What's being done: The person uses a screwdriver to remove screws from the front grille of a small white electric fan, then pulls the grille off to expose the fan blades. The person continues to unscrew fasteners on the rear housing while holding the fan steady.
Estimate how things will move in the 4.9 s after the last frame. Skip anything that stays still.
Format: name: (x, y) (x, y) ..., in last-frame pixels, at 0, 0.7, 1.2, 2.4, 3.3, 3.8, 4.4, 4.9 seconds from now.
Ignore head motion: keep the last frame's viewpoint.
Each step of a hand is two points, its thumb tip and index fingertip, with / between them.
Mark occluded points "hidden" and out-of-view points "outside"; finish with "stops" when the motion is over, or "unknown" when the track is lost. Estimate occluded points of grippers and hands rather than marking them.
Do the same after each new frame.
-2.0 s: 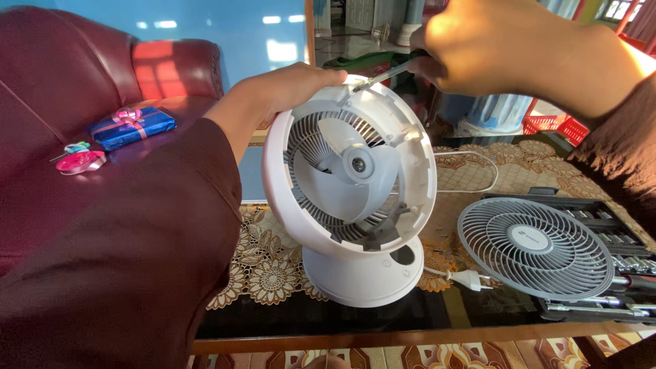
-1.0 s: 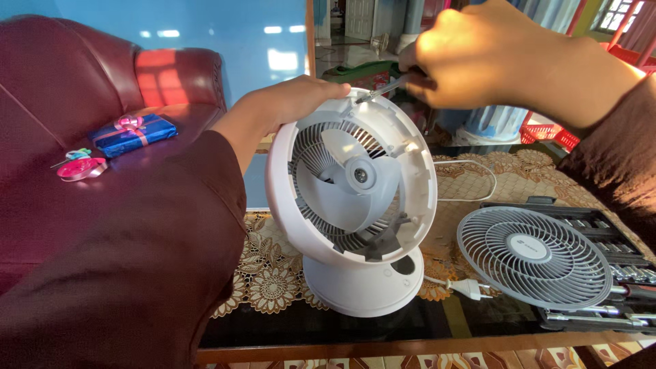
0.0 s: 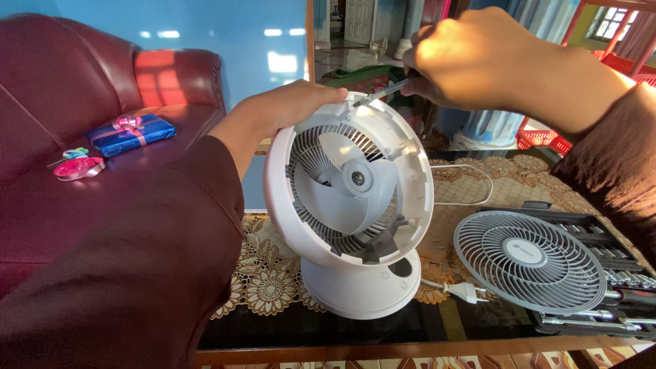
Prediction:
black-handled screwdriver: (406, 82) (406, 85) (407, 85) (424, 89) (425, 95) (425, 91) (410, 83) (407, 84)
left hand: (346, 94)/(339, 105) (347, 95)/(339, 101) (347, 94)/(341, 100) (363, 94)/(360, 106) (357, 95)/(354, 108) (357, 96)/(355, 106) (356, 95)/(352, 104) (353, 93)/(348, 99)
right hand: (415, 94)/(431, 71) (432, 92)/(422, 70) (428, 96)/(416, 74) (432, 106)/(430, 84) (425, 103)/(438, 94) (429, 110)/(424, 87) (425, 95)/(429, 69) (430, 89)/(417, 78)

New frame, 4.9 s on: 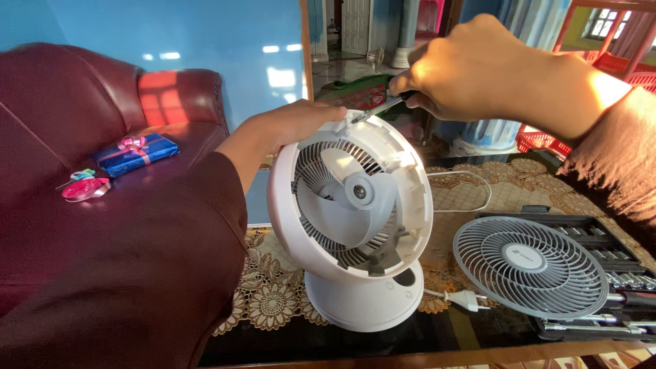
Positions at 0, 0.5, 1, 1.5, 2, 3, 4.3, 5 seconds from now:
black-handled screwdriver: (400, 98) (394, 96) (394, 97) (393, 97) (397, 100) (400, 101) (425, 114) (387, 120)
right hand: (421, 103)/(409, 92) (412, 98)/(423, 83) (409, 104)/(398, 81) (411, 104)/(412, 84) (402, 106)/(436, 91) (421, 109)/(402, 89) (391, 122)/(399, 142) (358, 121)/(367, 132)

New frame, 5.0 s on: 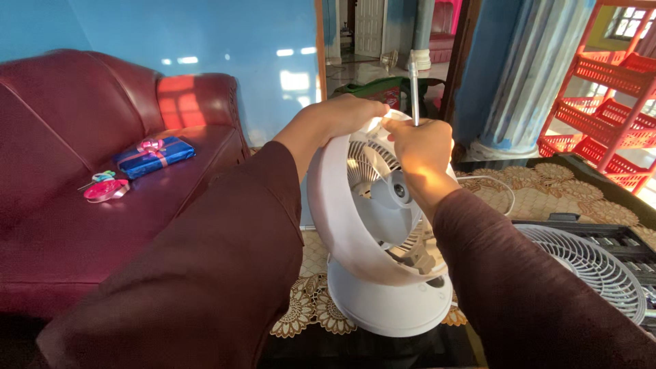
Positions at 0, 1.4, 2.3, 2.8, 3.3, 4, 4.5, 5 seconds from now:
black-handled screwdriver: (416, 121) (418, 125) (421, 127) (418, 128) (417, 128) (419, 133) (447, 113) (430, 129)
left hand: (388, 107)/(376, 116) (393, 106)/(389, 120) (392, 108)/(387, 122) (393, 107)/(391, 117) (393, 106)/(389, 117) (396, 104)/(385, 110) (392, 99)/(390, 116) (398, 99)/(406, 119)
right hand: (386, 121)/(395, 132) (391, 123)/(400, 133) (393, 122)/(402, 134) (388, 122)/(401, 130) (389, 121)/(401, 129) (395, 132)/(401, 135) (414, 110)/(415, 117) (399, 114)/(399, 120)

